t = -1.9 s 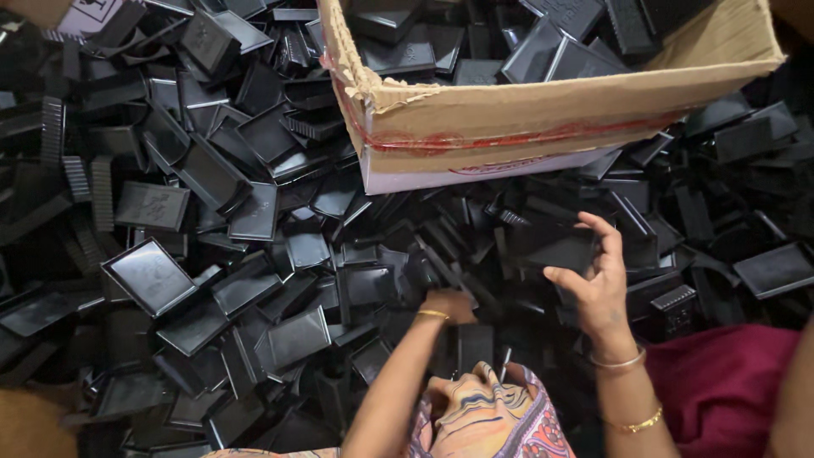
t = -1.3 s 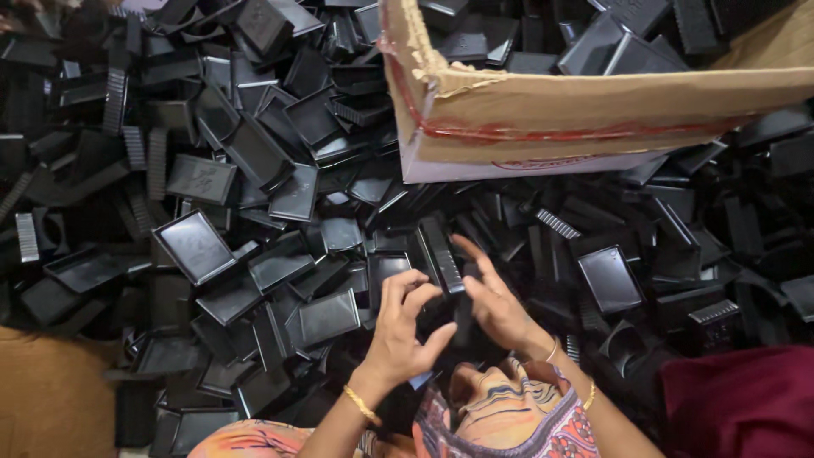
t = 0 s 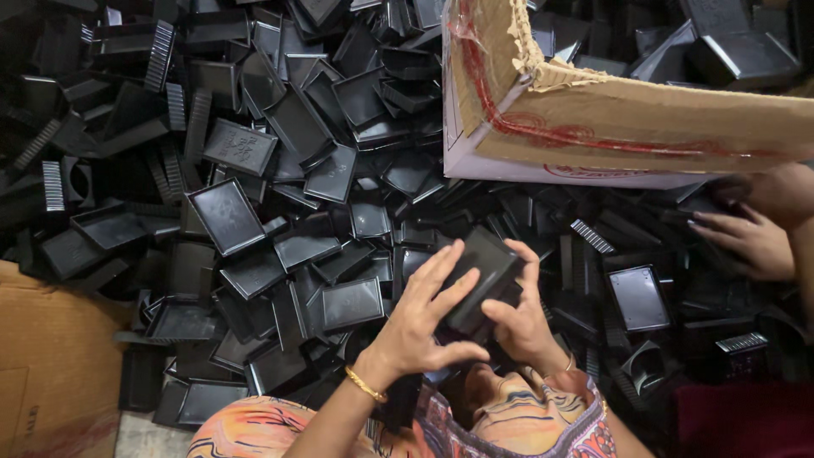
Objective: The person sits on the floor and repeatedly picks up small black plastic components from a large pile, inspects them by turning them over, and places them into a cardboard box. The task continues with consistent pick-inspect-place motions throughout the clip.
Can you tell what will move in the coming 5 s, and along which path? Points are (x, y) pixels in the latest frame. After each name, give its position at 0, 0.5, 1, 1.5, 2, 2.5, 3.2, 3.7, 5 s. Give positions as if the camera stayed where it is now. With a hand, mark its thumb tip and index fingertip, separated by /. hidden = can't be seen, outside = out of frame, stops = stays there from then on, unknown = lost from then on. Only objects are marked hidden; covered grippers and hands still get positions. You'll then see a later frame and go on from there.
black plastic case half: (493, 288) (476, 282) hidden hidden hidden hidden hidden hidden hidden
black plastic case: hidden hidden hidden (548, 254) (455, 295) (470, 279) (485, 258) hidden hidden
left hand: (479, 344)/(469, 277) (451, 321)/(445, 272) (396, 261)/(393, 241) (392, 290)/(392, 249) (453, 273)/(443, 247) (485, 294)/(459, 244) (466, 287)/(455, 254) (405, 252)/(399, 236) (451, 302)/(450, 260)
right hand: (487, 309)/(507, 246) (500, 299)/(504, 263) unknown

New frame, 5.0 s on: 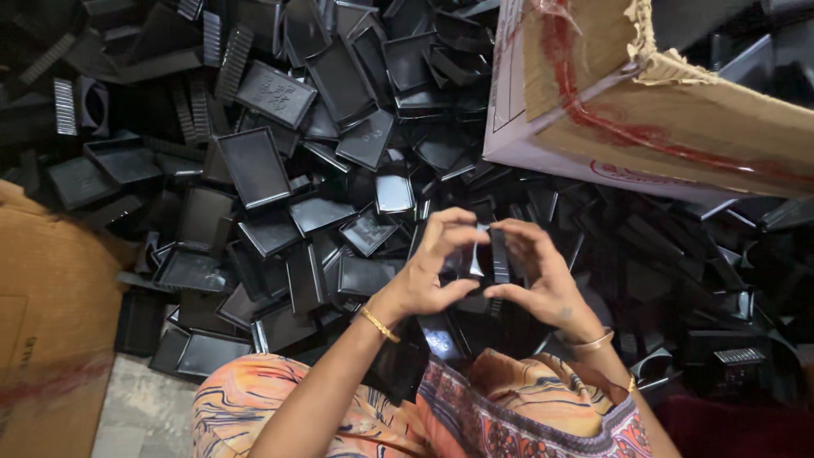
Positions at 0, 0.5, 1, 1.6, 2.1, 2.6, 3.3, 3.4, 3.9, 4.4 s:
black plastic case: (481, 257) (485, 261) (509, 240) hidden hidden hidden hidden hidden hidden hidden
black plastic case half: hidden hidden hidden hidden hidden hidden (544, 253) (496, 255) (474, 257) (514, 241)
black plastic case lid: hidden hidden hidden hidden hidden hidden (441, 250) (459, 251) (459, 257) (506, 236)
left hand: (473, 286)/(480, 244) (485, 292)/(482, 246) (464, 260)/(472, 226) (405, 232)/(394, 222) (384, 243)/(379, 231) (385, 239)/(389, 221) (446, 265)/(430, 196) (463, 278)/(445, 205) (482, 288)/(448, 222) (484, 290)/(485, 234)
right hand: (487, 297)/(504, 228) (491, 299)/(519, 234) (544, 243)/(543, 213) (672, 173)/(701, 158) (556, 311)/(562, 286) (575, 261)/(595, 236) (527, 277)/(544, 227) (497, 290)/(512, 225) (481, 307)/(485, 231) (530, 250)/(529, 206)

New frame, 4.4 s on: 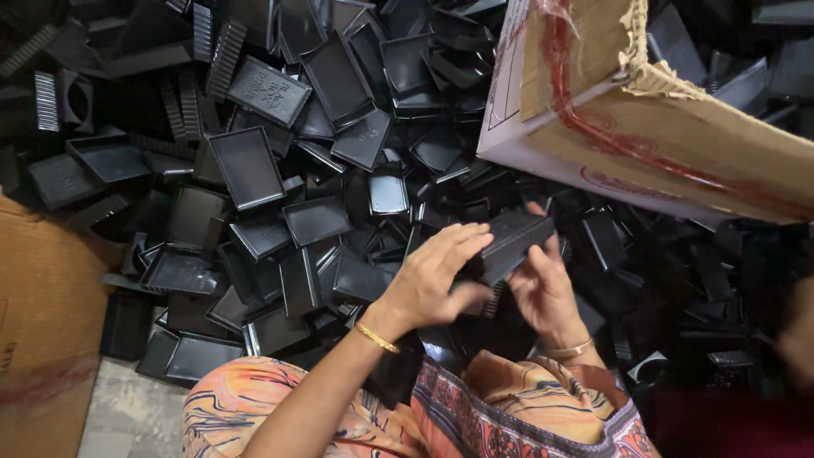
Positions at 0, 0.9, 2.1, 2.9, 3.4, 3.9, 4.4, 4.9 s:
black plastic case half: (511, 244) (550, 232) hidden hidden hidden hidden hidden hidden
black plastic case lid: (504, 239) (550, 227) hidden hidden hidden hidden hidden hidden
black plastic case: hidden hidden (560, 252) (478, 267) (485, 269) (501, 276) hidden hidden
black plastic case lid: (315, 220) (315, 220) (315, 220) (315, 220) (315, 220) (315, 220) (316, 224) (378, 211)
left hand: (481, 293)/(483, 237) (442, 243)/(436, 201) (380, 188)/(375, 165) (478, 311)/(477, 253) (474, 323)/(483, 257) (456, 291)/(453, 248) (326, 227)/(325, 201) (400, 239)/(354, 189)
right hand: (527, 254)/(527, 208) (578, 248)/(590, 225) (545, 264)/(563, 227) (501, 306)/(518, 228) (509, 297)/(540, 222) (544, 274)/(547, 248) (555, 249)/(574, 233) (508, 275)/(520, 264)

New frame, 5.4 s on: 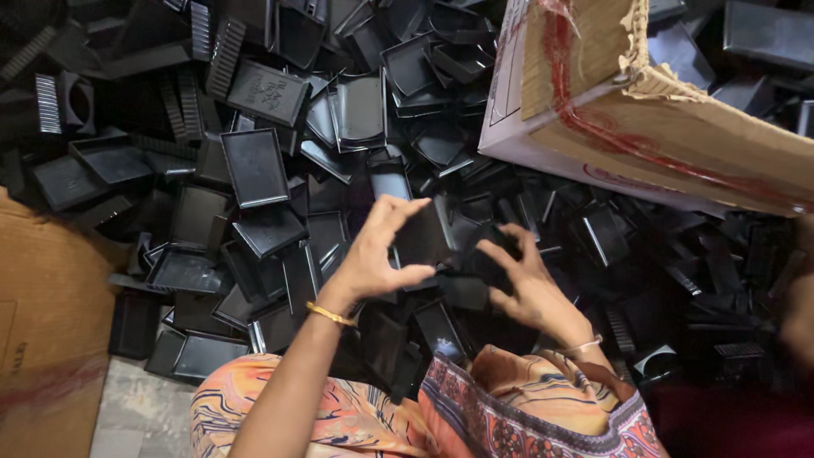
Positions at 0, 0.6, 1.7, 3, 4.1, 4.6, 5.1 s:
black plastic case lid: (424, 234) (464, 258) hidden hidden hidden hidden hidden
left hand: (428, 272)/(422, 202) (459, 297)/(470, 250) (388, 235)/(387, 202) (447, 241)/(430, 200) (481, 275)/(468, 222) (480, 289)/(474, 236) (421, 230)/(407, 194)
right hand: (489, 294)/(482, 244) (483, 301)/(514, 222) (596, 204)/(610, 196) (492, 261)/(505, 228) (503, 270)/(508, 209) (505, 266)/(510, 209) (715, 195)/(696, 177)

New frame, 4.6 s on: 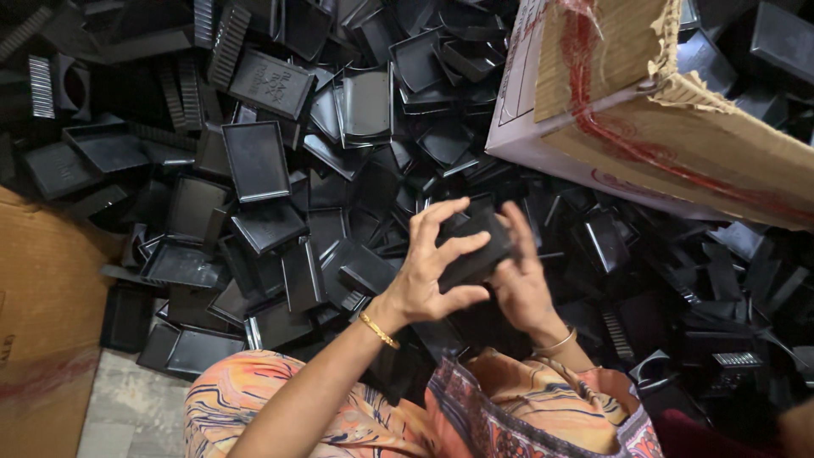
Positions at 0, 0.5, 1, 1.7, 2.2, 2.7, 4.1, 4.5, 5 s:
black plastic case: hidden hidden (528, 208) (481, 236) (471, 232) (478, 223) hidden hidden hidden
black plastic case: hidden hidden hidden hidden hidden hidden (600, 234) (474, 244) (480, 249)
left hand: (482, 291)/(479, 237) (424, 229)/(411, 192) (415, 245)/(407, 224) (476, 268)/(461, 215) (467, 264)/(459, 225) (461, 251)/(443, 203) (418, 235)/(410, 210) (477, 274)/(467, 218) (481, 293)/(482, 236)
right hand: (508, 268)/(514, 210) (727, 205)/(708, 185) (506, 219)/(541, 190) (497, 236)/(498, 205) (474, 269)/(497, 195) (488, 240)/(493, 210) (568, 261)/(600, 216) (495, 246)/(498, 218) (497, 259)/(505, 207)

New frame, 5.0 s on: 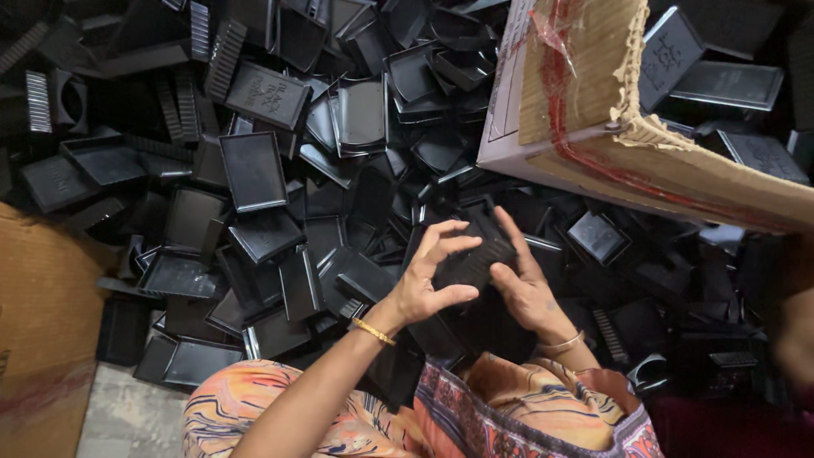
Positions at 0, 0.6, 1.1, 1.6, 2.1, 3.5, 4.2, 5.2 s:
black plastic case: (476, 254) (554, 244) hidden hidden hidden hidden hidden hidden
black plastic case lid: hidden hidden (377, 183) (396, 198) (417, 244) hidden hidden hidden
black plastic case half: hidden hidden hidden (606, 258) (537, 266) hidden hidden hidden
black plastic case lid: hidden hidden hidden hidden hidden hidden (376, 204) (468, 264)
black plastic case half: hidden hidden hidden hidden hidden hidden (537, 256) (495, 268)
left hand: (477, 298)/(477, 241) (427, 249)/(427, 221) (393, 228)/(372, 178) (393, 229)/(389, 221) (432, 282)/(447, 238) (413, 264)/(416, 221) (394, 222)/(363, 181) (462, 302)/(482, 255)
right hand: (492, 264)/(499, 212) (599, 254)/(616, 224) (581, 260)/(604, 242) (593, 258)/(617, 232) (518, 294)/(544, 233) (747, 155)/(750, 144) (530, 280)/(536, 253) (485, 310)/(521, 220)

